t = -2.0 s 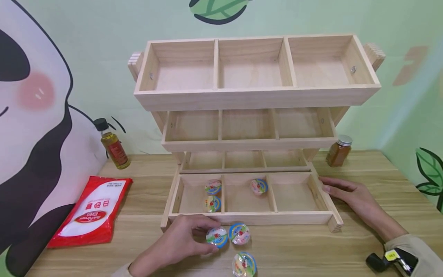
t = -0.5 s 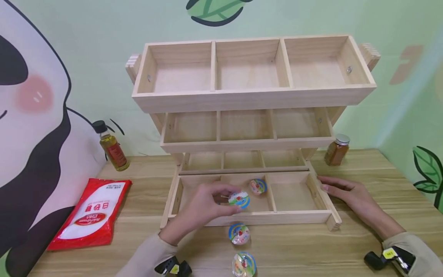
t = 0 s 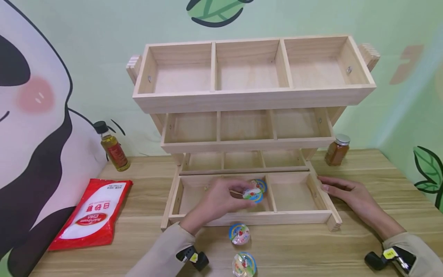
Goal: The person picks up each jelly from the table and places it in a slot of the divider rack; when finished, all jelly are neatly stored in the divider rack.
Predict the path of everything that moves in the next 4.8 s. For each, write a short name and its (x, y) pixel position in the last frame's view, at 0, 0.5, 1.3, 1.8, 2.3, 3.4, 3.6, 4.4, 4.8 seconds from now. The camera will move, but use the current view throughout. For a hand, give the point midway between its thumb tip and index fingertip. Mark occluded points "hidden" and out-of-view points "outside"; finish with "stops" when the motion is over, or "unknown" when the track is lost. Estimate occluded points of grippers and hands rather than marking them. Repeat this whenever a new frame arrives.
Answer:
jelly cup with blue and white lid: (253, 195) (260, 196) (262, 201) (261, 204) stops
left hand: (250, 192) (257, 192) (259, 196) (257, 198) (257, 199) (252, 196) (249, 196) (237, 211) (236, 225)

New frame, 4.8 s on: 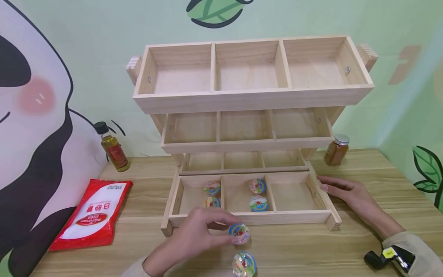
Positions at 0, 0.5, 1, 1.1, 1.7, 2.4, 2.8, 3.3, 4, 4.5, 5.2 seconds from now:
yellow jelly cup: (244, 265) (244, 265) (244, 265) (244, 265) (245, 266) (246, 266) (249, 265) (264, 239) (282, 209) (291, 192) (301, 182)
left hand: (236, 225) (240, 244) (242, 251) (242, 252) (241, 255) (244, 258) (246, 258) (260, 234) (275, 206) (284, 190) (295, 180)

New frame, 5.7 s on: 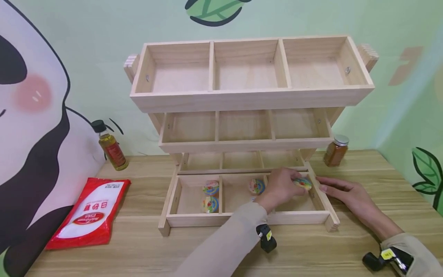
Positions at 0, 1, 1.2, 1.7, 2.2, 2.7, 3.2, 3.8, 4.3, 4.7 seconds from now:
left hand: (296, 181) (296, 183) (295, 182) (291, 179) (274, 176) (256, 186) (239, 199) (233, 217) (233, 222) (234, 224)

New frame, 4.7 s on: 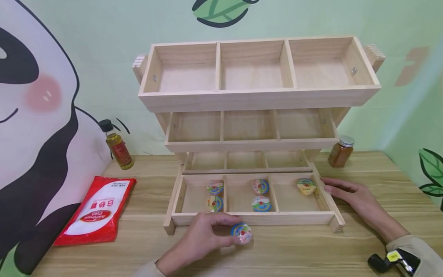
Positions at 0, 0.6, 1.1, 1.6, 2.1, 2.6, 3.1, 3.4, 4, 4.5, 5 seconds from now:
pink jelly cup: (242, 234) (242, 237) (242, 237) (248, 237) (271, 222) (284, 205) (297, 197) (305, 197) (309, 200) (310, 202) (311, 203)
left hand: (238, 224) (239, 228) (239, 231) (246, 229) (268, 217) (280, 201) (292, 192) (299, 192) (302, 194) (302, 196) (304, 198)

